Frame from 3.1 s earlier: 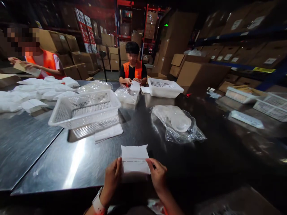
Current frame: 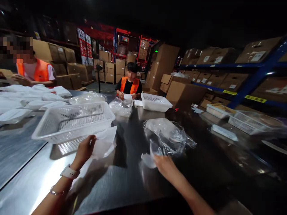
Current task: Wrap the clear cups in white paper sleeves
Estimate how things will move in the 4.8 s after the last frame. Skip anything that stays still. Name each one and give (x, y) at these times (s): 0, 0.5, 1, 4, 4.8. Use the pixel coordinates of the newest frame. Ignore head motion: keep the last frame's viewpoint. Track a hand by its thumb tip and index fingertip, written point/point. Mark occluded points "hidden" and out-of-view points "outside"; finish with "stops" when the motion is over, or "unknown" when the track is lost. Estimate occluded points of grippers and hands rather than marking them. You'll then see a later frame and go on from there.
white paper sleeve: (104, 142) (116, 165) (114, 165) (114, 165) (121, 156)
clear cups: (152, 156) (151, 160) (147, 158) (116, 197) hidden
left hand: (95, 140)/(97, 140) (108, 181)/(114, 177) (107, 185)/(114, 182) (106, 196)/(115, 175) (117, 181)/(129, 172)
right hand: (160, 158)/(154, 158) (160, 159)/(155, 159) (145, 153)/(147, 148) unknown

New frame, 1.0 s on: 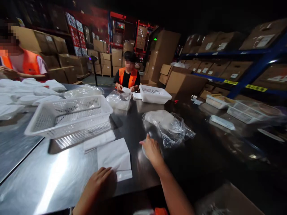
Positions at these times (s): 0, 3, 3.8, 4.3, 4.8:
white paper sleeve: (115, 159) (115, 159) (120, 149) (120, 149) (125, 151)
clear cups: (146, 150) (116, 188) hidden hidden hidden
left hand: (107, 177)/(114, 174) (107, 187)/(115, 167) (118, 173)/(128, 165) (103, 174)/(109, 158) (109, 168)/(112, 169)

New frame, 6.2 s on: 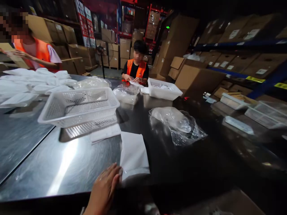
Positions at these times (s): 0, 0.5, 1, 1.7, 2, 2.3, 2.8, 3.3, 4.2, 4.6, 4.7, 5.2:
white paper sleeve: (134, 155) (131, 155) (127, 159) (130, 168) (132, 175) (131, 176) (129, 176) (133, 178) (135, 172) stops
left hand: (117, 175)/(120, 169) (122, 168)/(130, 167) (111, 174)/(118, 169) (126, 169)/(133, 165) (140, 160)/(145, 150) (138, 160)/(144, 150) (140, 160)/(145, 149) (139, 160)/(145, 150) (126, 173)/(139, 162) (123, 182)/(130, 178) (122, 183)/(127, 182) (118, 186)/(127, 185)

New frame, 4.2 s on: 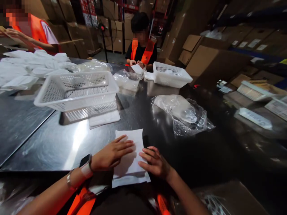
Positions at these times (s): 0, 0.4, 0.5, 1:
left hand: (122, 157)/(136, 149) (118, 165)/(126, 162) (117, 166)/(123, 165) (114, 168)/(123, 168)
right hand: (144, 162)/(140, 163) (148, 163)/(142, 163) (147, 165)/(142, 165) (147, 174)/(141, 172)

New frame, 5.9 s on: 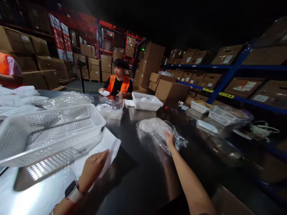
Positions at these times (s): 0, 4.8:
white paper sleeve: (104, 152) (121, 167)
left hand: (102, 158)/(109, 154) (93, 187)/(104, 168)

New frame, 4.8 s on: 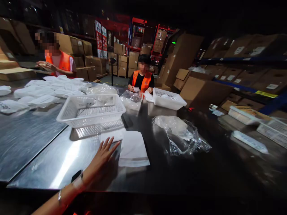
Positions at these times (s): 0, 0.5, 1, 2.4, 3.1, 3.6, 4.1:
white paper sleeve: (133, 149) (131, 150) (130, 157) (133, 157) hidden hidden hidden
left hand: (111, 155)/(120, 144) (121, 159)/(129, 157) (117, 159)/(118, 168) (124, 153)/(132, 154) (117, 133)/(118, 134) (115, 135)/(116, 137) (111, 131)/(115, 133)

